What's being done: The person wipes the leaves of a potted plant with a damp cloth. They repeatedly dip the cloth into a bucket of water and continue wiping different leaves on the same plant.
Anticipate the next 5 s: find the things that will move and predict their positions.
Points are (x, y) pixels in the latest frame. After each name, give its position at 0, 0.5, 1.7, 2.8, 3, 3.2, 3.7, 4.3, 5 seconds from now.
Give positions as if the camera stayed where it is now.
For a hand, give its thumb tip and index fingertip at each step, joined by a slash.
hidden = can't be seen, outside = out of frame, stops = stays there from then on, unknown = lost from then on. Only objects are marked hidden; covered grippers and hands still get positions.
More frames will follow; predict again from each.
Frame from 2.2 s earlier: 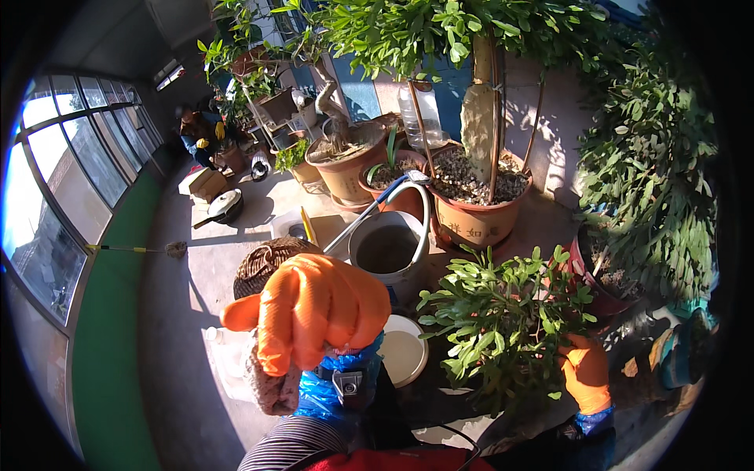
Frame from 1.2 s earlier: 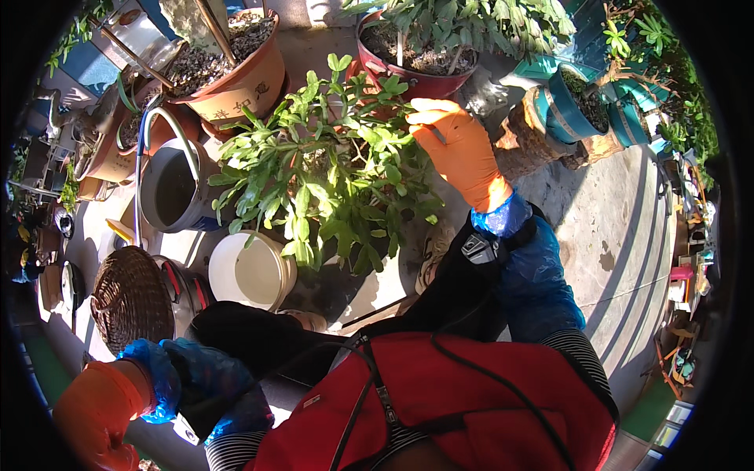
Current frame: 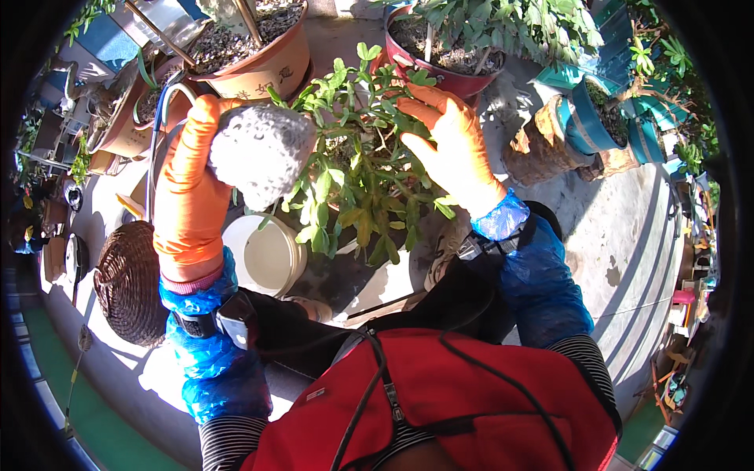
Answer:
grey wiping cloth: (260, 151) (372, 171) hidden (176, 200) (178, 203) (193, 201) (204, 205) (233, 185) (329, 129)
left hand: (196, 120)/(242, 119) (372, 170)/(364, 158) (363, 163)/(379, 147) (173, 218)/(177, 210) (179, 222)/(190, 212) (193, 216)/(206, 203) (191, 216)/(209, 205) (228, 204)/(228, 182) (328, 141)/(326, 117)
right hand: (406, 137)/(404, 107) (394, 197)/(408, 175) (421, 154)/(416, 144) (387, 158)/(384, 126) (397, 155)/(392, 124) (418, 138)/(416, 111) (381, 137)/(370, 107) (385, 124)/(385, 93) (372, 152)/(365, 134)

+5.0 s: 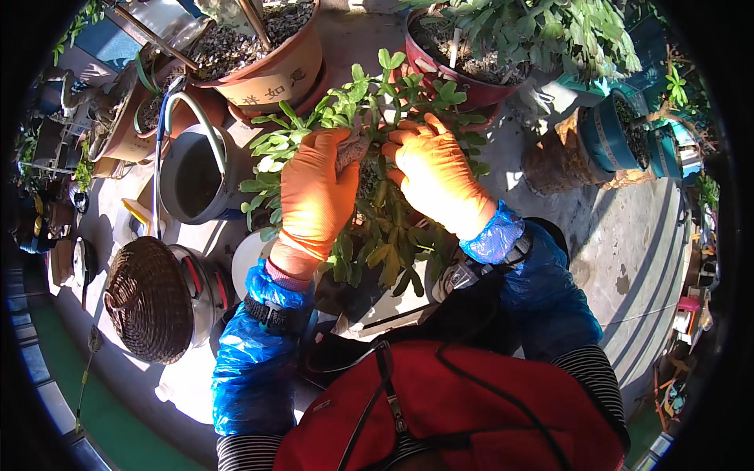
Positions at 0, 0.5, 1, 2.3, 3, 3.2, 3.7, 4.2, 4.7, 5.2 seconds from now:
grey wiping cloth: (351, 151) (346, 141) (319, 143) (338, 142) (363, 150) (336, 145) (335, 139) (348, 155) (363, 151) (359, 143)
left hand: (350, 163)/(347, 137) (346, 154)/(345, 126) (319, 153)/(317, 126) (337, 159)/(332, 127) (362, 164)/(357, 132) (338, 157)/(329, 128) (338, 154)/(326, 123) (344, 165)/(347, 139) (357, 164)/(364, 142) (355, 162)/(357, 130)
right hand: (396, 172)/(389, 152) (394, 158)/(388, 136) (383, 149)/(386, 139) (390, 151)/(382, 131) (383, 145)/(380, 130) (387, 149)/(383, 135) (386, 150)/(378, 139) (384, 154)/(378, 145) (385, 156)/(378, 148) (393, 151)/(382, 141)

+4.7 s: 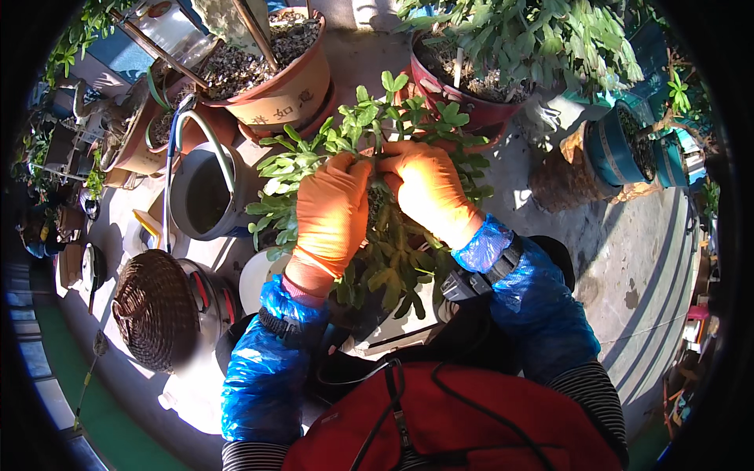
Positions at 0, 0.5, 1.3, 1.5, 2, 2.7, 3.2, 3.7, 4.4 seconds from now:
grey wiping cloth: (366, 174) (363, 166) (374, 183) (338, 162) (331, 165) (346, 182) (352, 183) (380, 176) (365, 179)
left hand: (361, 187)/(367, 165) (359, 185)/(360, 154) (363, 193)/(371, 169) (335, 177)/(334, 149) (332, 178)/(329, 150) (340, 186)/(342, 168) (344, 188)/(346, 172) (366, 190)/(374, 163) (344, 191)/(354, 166)
right hand: (390, 178)/(382, 171) (397, 174)/(387, 164) (396, 176)/(389, 166) (387, 180)/(392, 168) (379, 177)/(391, 162) (390, 180)/(385, 165) (400, 174)/(385, 162) (397, 167)/(391, 156) (397, 176)/(394, 166)

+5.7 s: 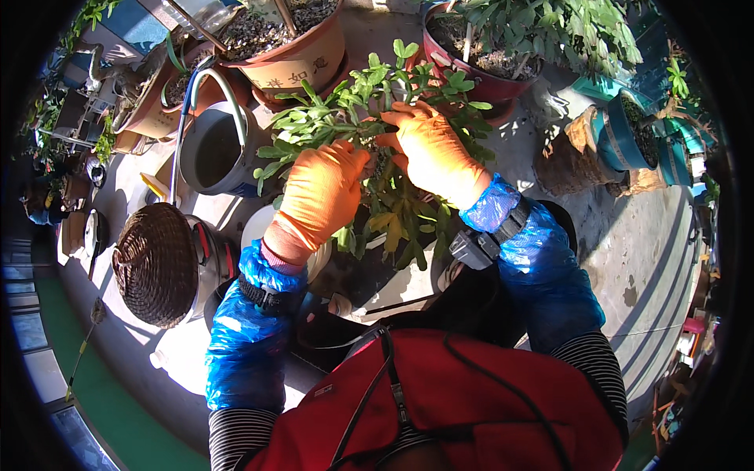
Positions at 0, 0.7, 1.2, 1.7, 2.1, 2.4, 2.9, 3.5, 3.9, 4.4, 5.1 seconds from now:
grey wiping cloth: (366, 164) (385, 157) (366, 176) (395, 191) (402, 177) (387, 160) (381, 239) (400, 182) (411, 215) (393, 209) (405, 237)
left hand: (351, 178)/(364, 157) (378, 169)/(383, 141) (363, 186)/(373, 161) (388, 198)/(397, 177) (397, 188)/(400, 166) (389, 175)/(391, 153) (377, 249)/(391, 223) (402, 193)/(401, 164) (405, 238)/(412, 210) (390, 231)/(398, 195) (391, 260)/(409, 238)
right hand: (397, 155)/(385, 142) (412, 169)/(408, 154) (418, 172)/(419, 164) (410, 177)/(418, 158) (409, 194)/(426, 171) (413, 201)/(423, 172) (425, 183)/(424, 159) (464, 215)/(444, 215) (465, 204)/(425, 200) (432, 235)/(412, 239) (434, 202)/(392, 199)

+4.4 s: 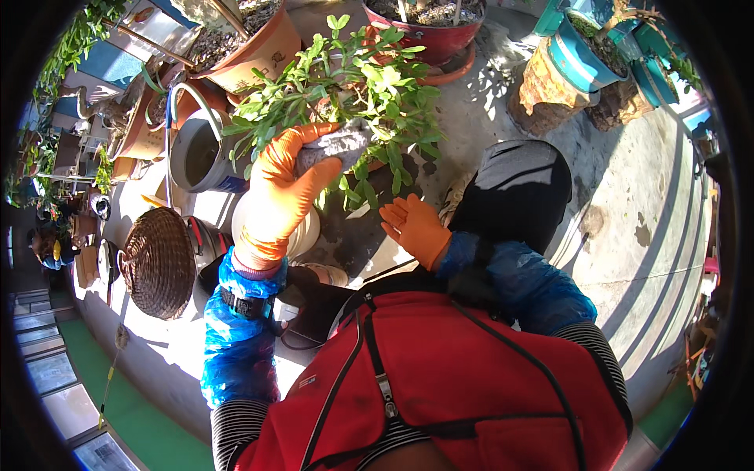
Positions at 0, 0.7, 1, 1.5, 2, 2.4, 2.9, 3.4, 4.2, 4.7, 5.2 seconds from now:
grey wiping cloth: (332, 150) (366, 185) (333, 196) (351, 163) (315, 183) (304, 142) (328, 142) (315, 134) (354, 171) (326, 188) (345, 152)
left hand: (335, 171)/(335, 137) (358, 209)/(370, 185) (326, 212)/(332, 176) (348, 184)/(353, 156) (305, 201)/(312, 165) (312, 152)/(302, 125) (330, 156)/(325, 127) (318, 144)/(308, 118) (354, 180)/(348, 151) (319, 198)/(330, 164) (351, 168)/(340, 137)
right hand: (407, 188)/(391, 198) (393, 150)/(355, 157) (393, 152)/(358, 160) (392, 150)/(360, 154) (380, 160)/(359, 159) (396, 156)/(368, 154) (381, 165)/(365, 155) (365, 147)/(351, 157) (395, 142)/(358, 150) (392, 141)/(348, 153) (397, 148)/(359, 152)

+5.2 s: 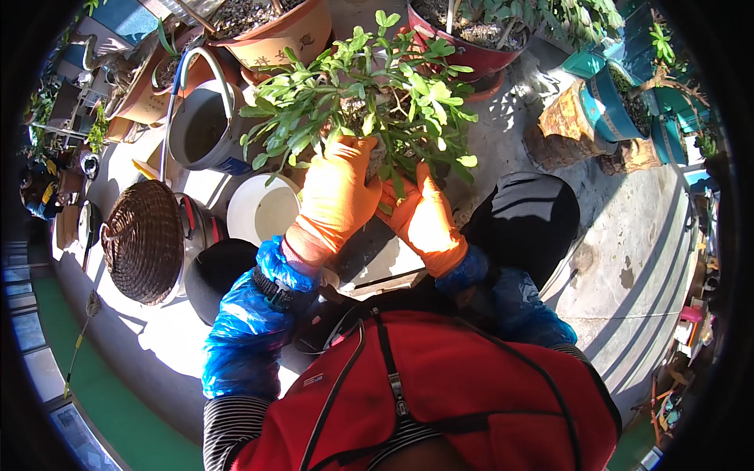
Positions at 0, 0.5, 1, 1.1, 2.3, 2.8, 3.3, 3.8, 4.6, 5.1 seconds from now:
grey wiping cloth: (372, 159) (381, 221) (352, 147) (361, 162) (348, 152) (351, 207) (350, 186) (312, 194) (344, 162) (353, 216)
left hand: (375, 177)/(370, 142) (376, 235)/(388, 205) (351, 161)/(350, 129) (360, 179)/(363, 150) (349, 167)/(348, 137) (342, 216)/(353, 187) (343, 197)/(349, 174) (313, 209)/(320, 173) (343, 177)/(342, 145) (343, 229)/(356, 198)
right hand: (424, 163)/(382, 160) (432, 162)/(374, 164) (427, 155)/(366, 162) (430, 157)/(371, 163) (445, 159)/(385, 147) (442, 161)/(385, 149) (433, 164)/(383, 154) (376, 194)/(374, 173) (381, 152)/(350, 156) (386, 150)/(339, 162)

